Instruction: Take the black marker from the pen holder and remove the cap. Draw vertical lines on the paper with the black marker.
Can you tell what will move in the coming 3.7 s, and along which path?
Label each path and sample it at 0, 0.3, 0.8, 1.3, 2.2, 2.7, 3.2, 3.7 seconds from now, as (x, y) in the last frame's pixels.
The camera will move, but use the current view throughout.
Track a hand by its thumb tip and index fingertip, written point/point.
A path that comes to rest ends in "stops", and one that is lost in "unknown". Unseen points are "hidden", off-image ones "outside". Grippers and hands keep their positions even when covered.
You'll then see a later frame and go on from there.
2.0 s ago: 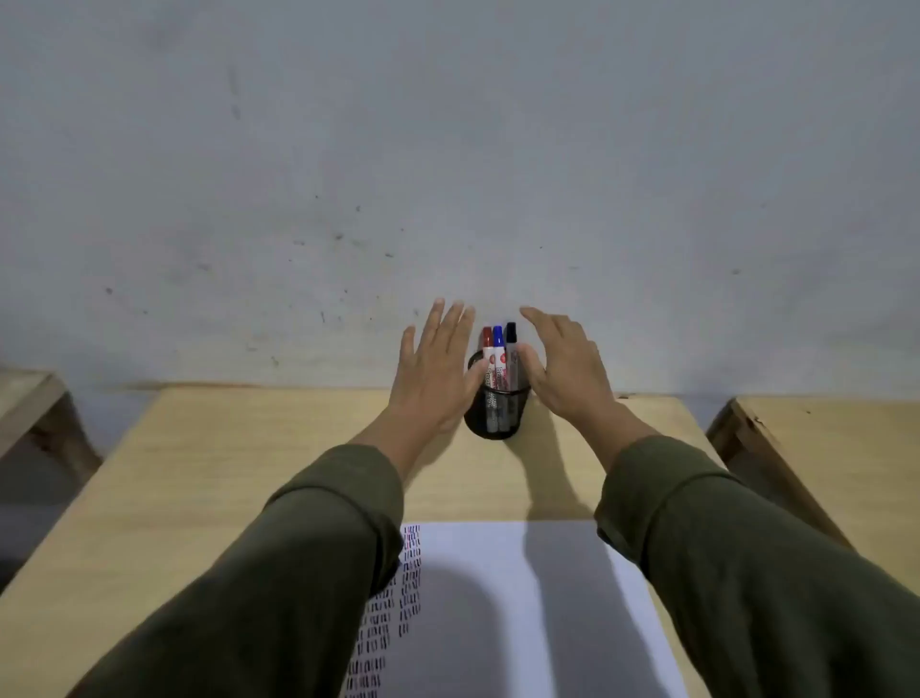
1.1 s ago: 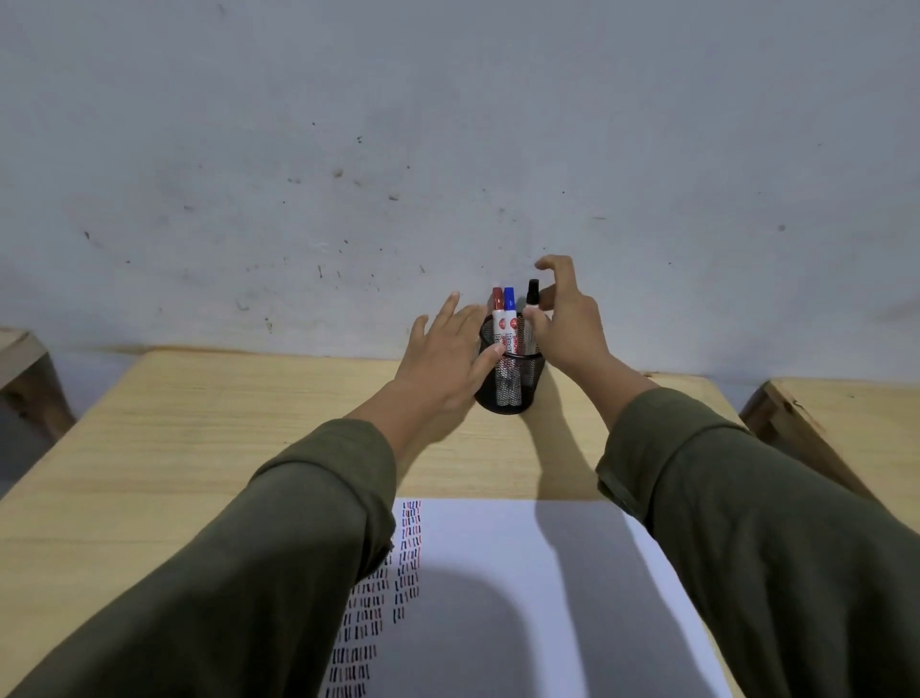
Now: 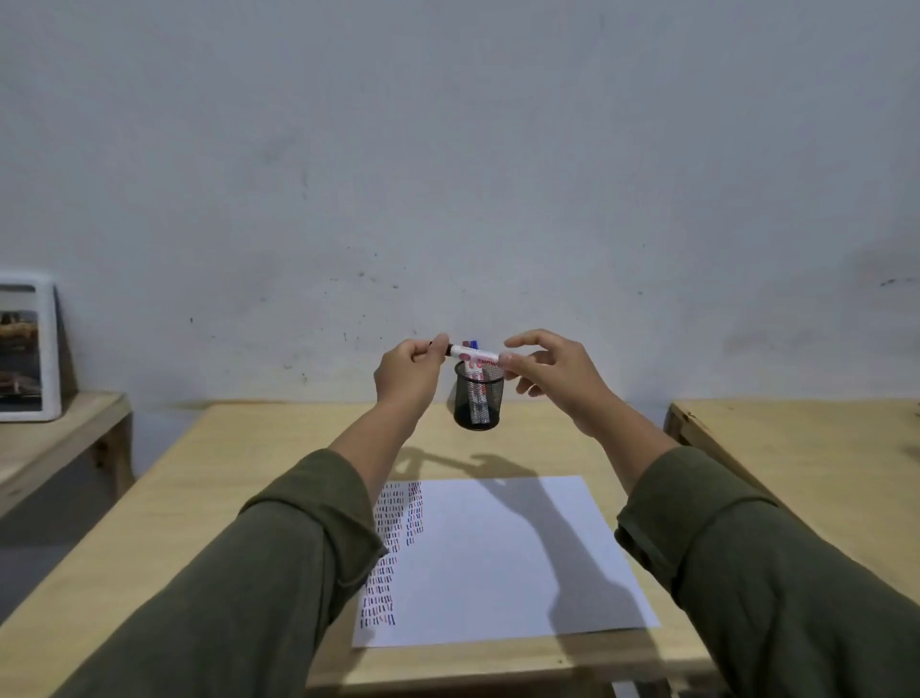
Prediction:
black marker: (486, 355) (509, 338) (516, 351) (470, 407) (468, 506) (468, 526) stops
black marker cap: (444, 348) (456, 341) (457, 337) (392, 392) (360, 513) stops
left hand: (442, 332)/(444, 350) (449, 321)/(460, 350) (452, 333)/(464, 327) (381, 380)/(394, 384) (373, 511)/(351, 489) (381, 547)/(317, 510) stops
right hand: (500, 357)/(503, 349) (497, 331)/(491, 329) (517, 326)/(503, 342) (461, 393)/(449, 404) (441, 501)/(435, 497) (434, 530)/(432, 530) stops

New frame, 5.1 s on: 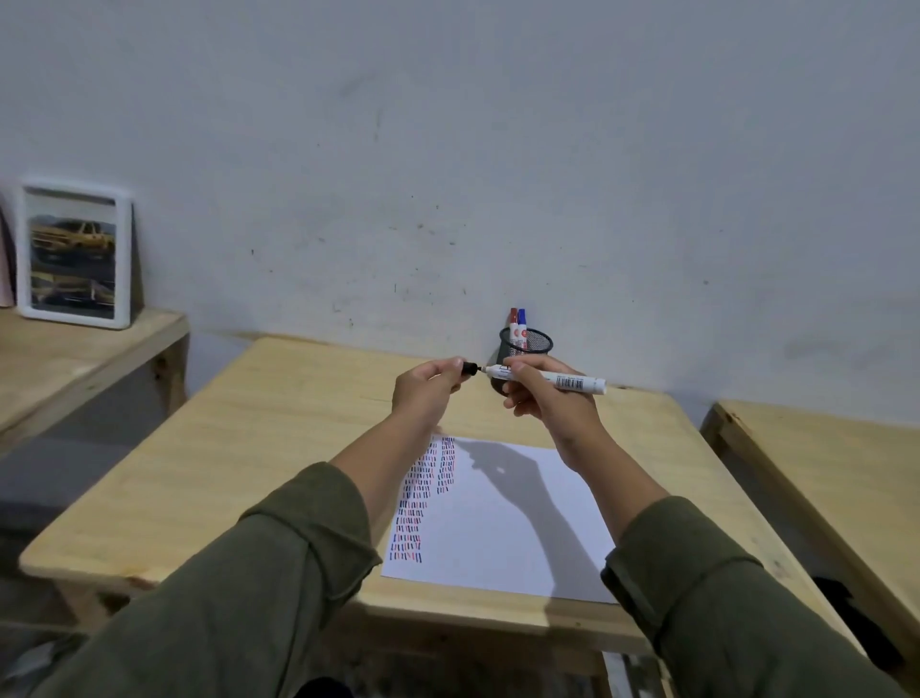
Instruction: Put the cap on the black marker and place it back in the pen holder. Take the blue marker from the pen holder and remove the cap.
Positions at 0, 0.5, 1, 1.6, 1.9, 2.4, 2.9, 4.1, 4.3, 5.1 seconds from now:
black marker: (543, 379) (538, 374) (543, 387) (548, 328) (565, 293) (539, 324) (532, 336) (528, 345) stops
black marker cap: (469, 368) (476, 368) (487, 369) (547, 281) (578, 256) (544, 295) (534, 309) stops
blue marker: (522, 338) (522, 338) (522, 338) (522, 338) (522, 338) (522, 338) (522, 338) (523, 337) (535, 308) (526, 322)
blue marker cap: (522, 315) (522, 315) (522, 315) (522, 315) (522, 315) (522, 315) (522, 315) (525, 319) (545, 288) (477, 312)
left hand: (460, 359)/(466, 363) (474, 350)/(474, 362) (484, 357)/(485, 363) (527, 284)/(518, 281) (528, 318)/(506, 302) (525, 335)/(514, 319) (526, 338)/(512, 323) (526, 337)/(505, 319) (521, 318)/(503, 308) (480, 292)/(477, 310)
right hand: (512, 367)/(503, 368) (505, 365)/(496, 367) (513, 368)/(506, 368) (545, 331)/(558, 291) (562, 294)/(585, 239) (538, 328)/(542, 285) (526, 339)/(530, 304) (520, 334)/(524, 309) (539, 301)/(554, 274) (542, 321)/(532, 310)

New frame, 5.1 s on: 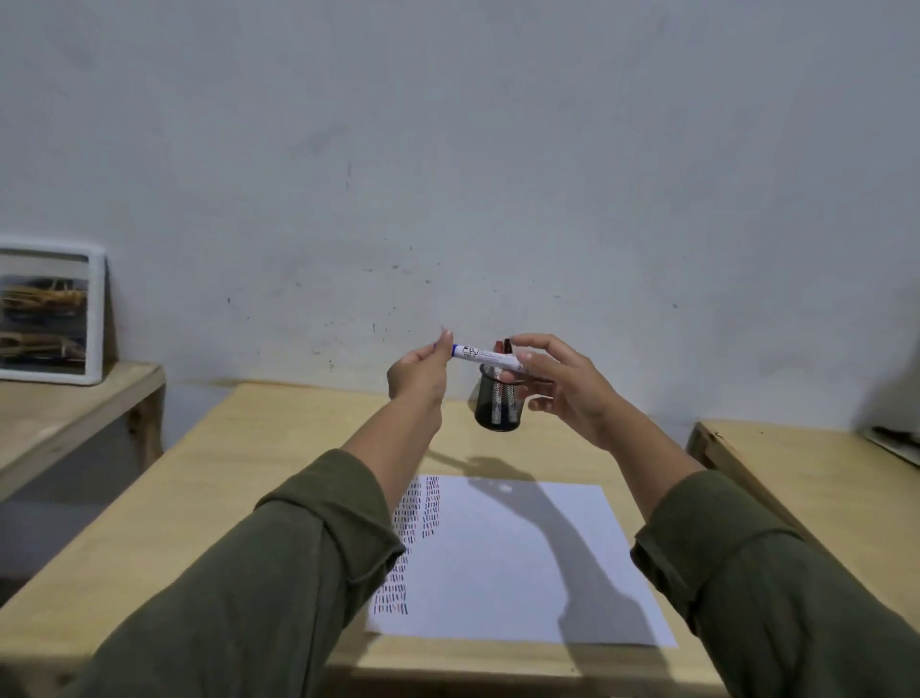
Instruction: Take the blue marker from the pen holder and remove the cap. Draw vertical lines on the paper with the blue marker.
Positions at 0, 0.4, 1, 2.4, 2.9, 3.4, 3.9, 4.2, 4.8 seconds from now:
blue marker: (497, 360) (510, 368) (511, 376) (492, 488) (495, 500) (490, 517) (485, 520) (485, 521) (490, 516)
blue marker cap: (451, 350) (450, 357) (449, 360) (377, 494) (385, 501) stops
left hand: (453, 330)/(452, 348) (450, 327)/(451, 354) (444, 353)/(456, 348) (387, 494)/(386, 483) (399, 532)/(355, 489) (402, 541)/(354, 489) (402, 541)/(356, 490) (403, 541)/(355, 490) (386, 504)/(376, 468)
right hand: (515, 356)/(505, 346) (505, 359)/(492, 353) (491, 355)/(474, 358) (459, 483)/(458, 484) (461, 505)/(454, 500) (457, 516)/(451, 517) (455, 518)/(447, 519) (456, 520)/(448, 519) (457, 510)/(450, 498)

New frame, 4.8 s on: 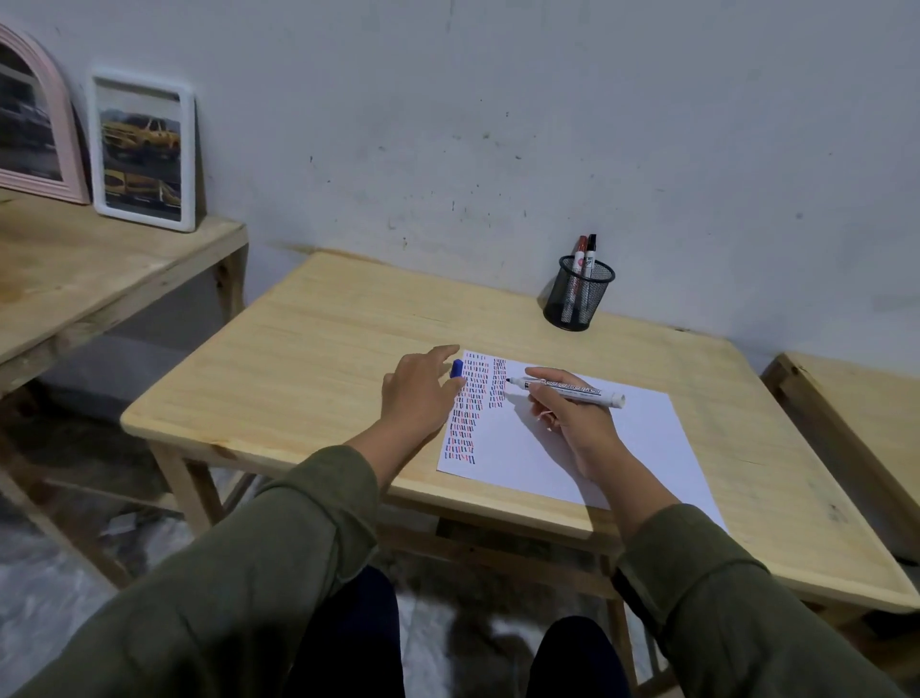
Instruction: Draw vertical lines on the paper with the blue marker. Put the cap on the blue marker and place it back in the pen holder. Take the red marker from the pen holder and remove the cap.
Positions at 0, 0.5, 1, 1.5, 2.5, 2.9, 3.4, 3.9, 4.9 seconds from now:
blue marker: (565, 391) (583, 336) (597, 293) (632, 283) (653, 188) (631, 213) (617, 231) (586, 251) (586, 251)
blue marker cap: (457, 368) (469, 346) (516, 304) (550, 290) (665, 181) (636, 205) (619, 222) (582, 238) (582, 238)
red marker: (576, 278) (576, 278) (576, 278) (576, 278) (576, 278) (576, 278) (576, 278) (576, 278) (605, 211)
red marker cap: (582, 243) (582, 243) (582, 243) (582, 243) (582, 243) (582, 243) (582, 243) (582, 243) (619, 165)
left hand: (460, 371)/(451, 339) (463, 335)/(477, 335) (509, 297)/(511, 298) (541, 287)/(541, 280) (586, 251)/(569, 234) (584, 262)/(567, 246) (583, 265)/(572, 252) (583, 264)/(572, 250) (575, 196)/(572, 201)
right hand: (531, 383)/(524, 372) (541, 337)/(530, 332) (547, 304)/(535, 297) (574, 288)/(560, 285) (635, 228)/(673, 159) (621, 246)/(635, 193) (606, 263)/(617, 212) (593, 257)/(588, 223) (615, 181)/(642, 159)

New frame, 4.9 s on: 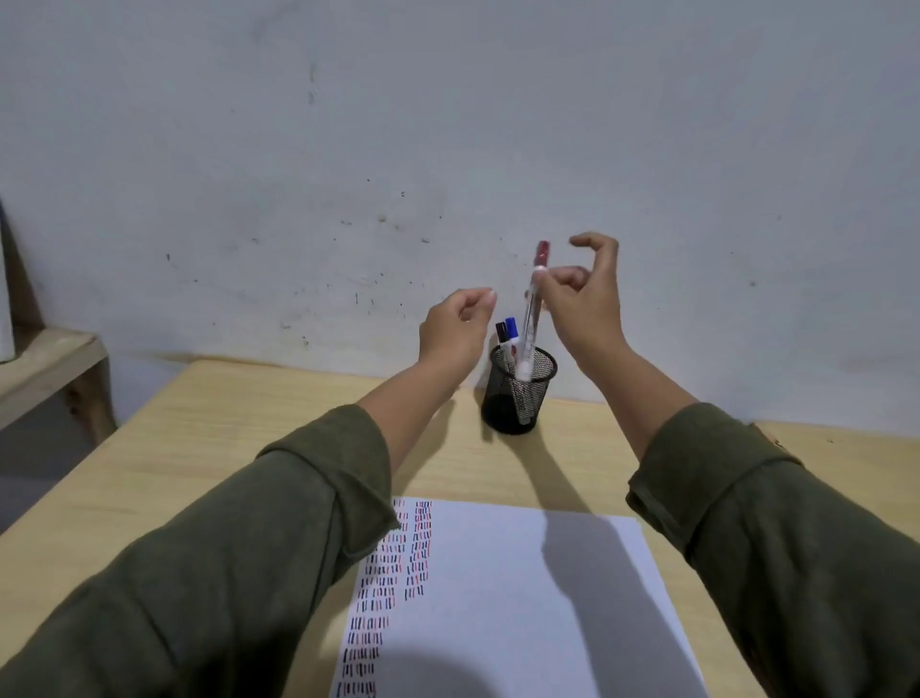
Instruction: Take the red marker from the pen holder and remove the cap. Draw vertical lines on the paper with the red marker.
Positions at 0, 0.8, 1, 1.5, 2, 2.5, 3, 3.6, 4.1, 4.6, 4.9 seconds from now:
red marker: (532, 311) (469, 420) (529, 430) (517, 422) (510, 463) (498, 551) (504, 563) stops
red marker cap: (542, 253) (382, 401) (429, 395) (426, 384) (317, 400) (324, 479) (329, 549) (361, 525) (355, 522) (351, 519) (348, 517)
left hand: (493, 293)/(492, 294) (405, 367)/(409, 389) (445, 371)/(451, 384) (416, 363)/(436, 361) (309, 374)/(326, 379) (353, 542)/(346, 540) (358, 575)/(331, 525) (360, 520)/(347, 510) (406, 506)/(397, 488) (373, 518)/(378, 478) (358, 526)/(347, 484)
right hand: (540, 274)/(568, 246) (503, 434)/(459, 395) (496, 401)/(471, 404) (494, 390)/(462, 398) (486, 440)/(456, 442) (456, 527)/(460, 543) (460, 561)/(451, 560) stops

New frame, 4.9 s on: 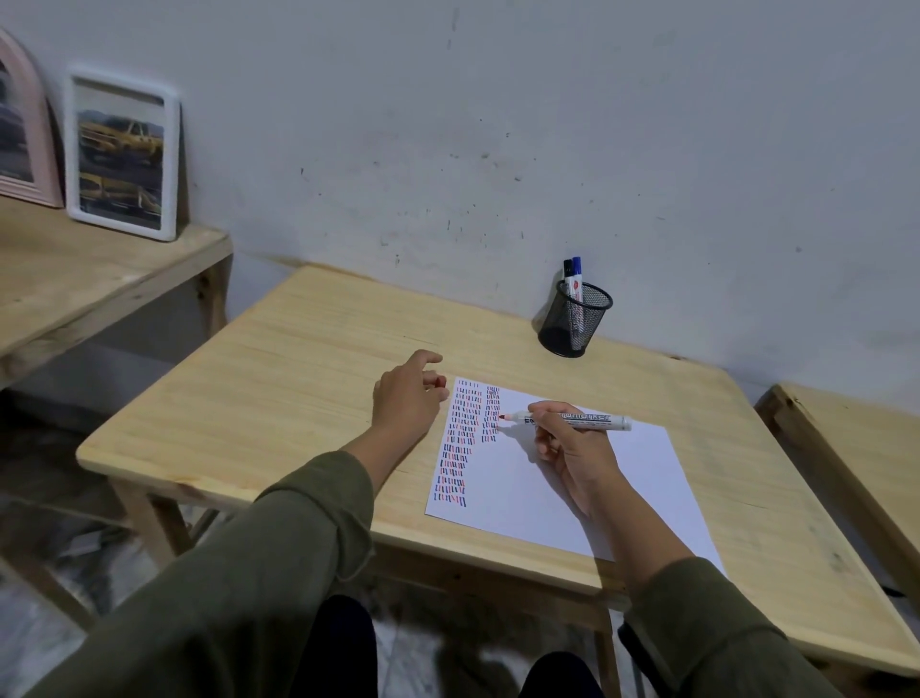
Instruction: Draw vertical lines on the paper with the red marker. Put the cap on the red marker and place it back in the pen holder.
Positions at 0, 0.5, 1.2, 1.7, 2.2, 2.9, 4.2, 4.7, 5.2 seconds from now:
red marker: (565, 420) (566, 428) (559, 431) (565, 430) (575, 420) (591, 348) (599, 312) (615, 254) (584, 296)
red marker cap: (440, 381) (440, 386) (440, 386) (440, 386) (445, 381) (507, 331) (592, 256) (630, 217) (589, 269)
left hand: (447, 389)/(439, 360) (458, 427)/(415, 383) (459, 427)/(413, 380) (451, 419)/(413, 377) (444, 380)/(448, 378) (502, 325)/(505, 325) (582, 254)/(587, 257) (582, 281)/(560, 265) (579, 287)/(561, 272)
right hand: (533, 415)/(529, 411) (532, 421)/(525, 427) (524, 425)/(518, 429) (532, 423)/(525, 426) (547, 408)/(537, 411) (556, 332)/(544, 328) (598, 309)/(602, 289) (614, 256)/(632, 200) (580, 297)/(582, 259)

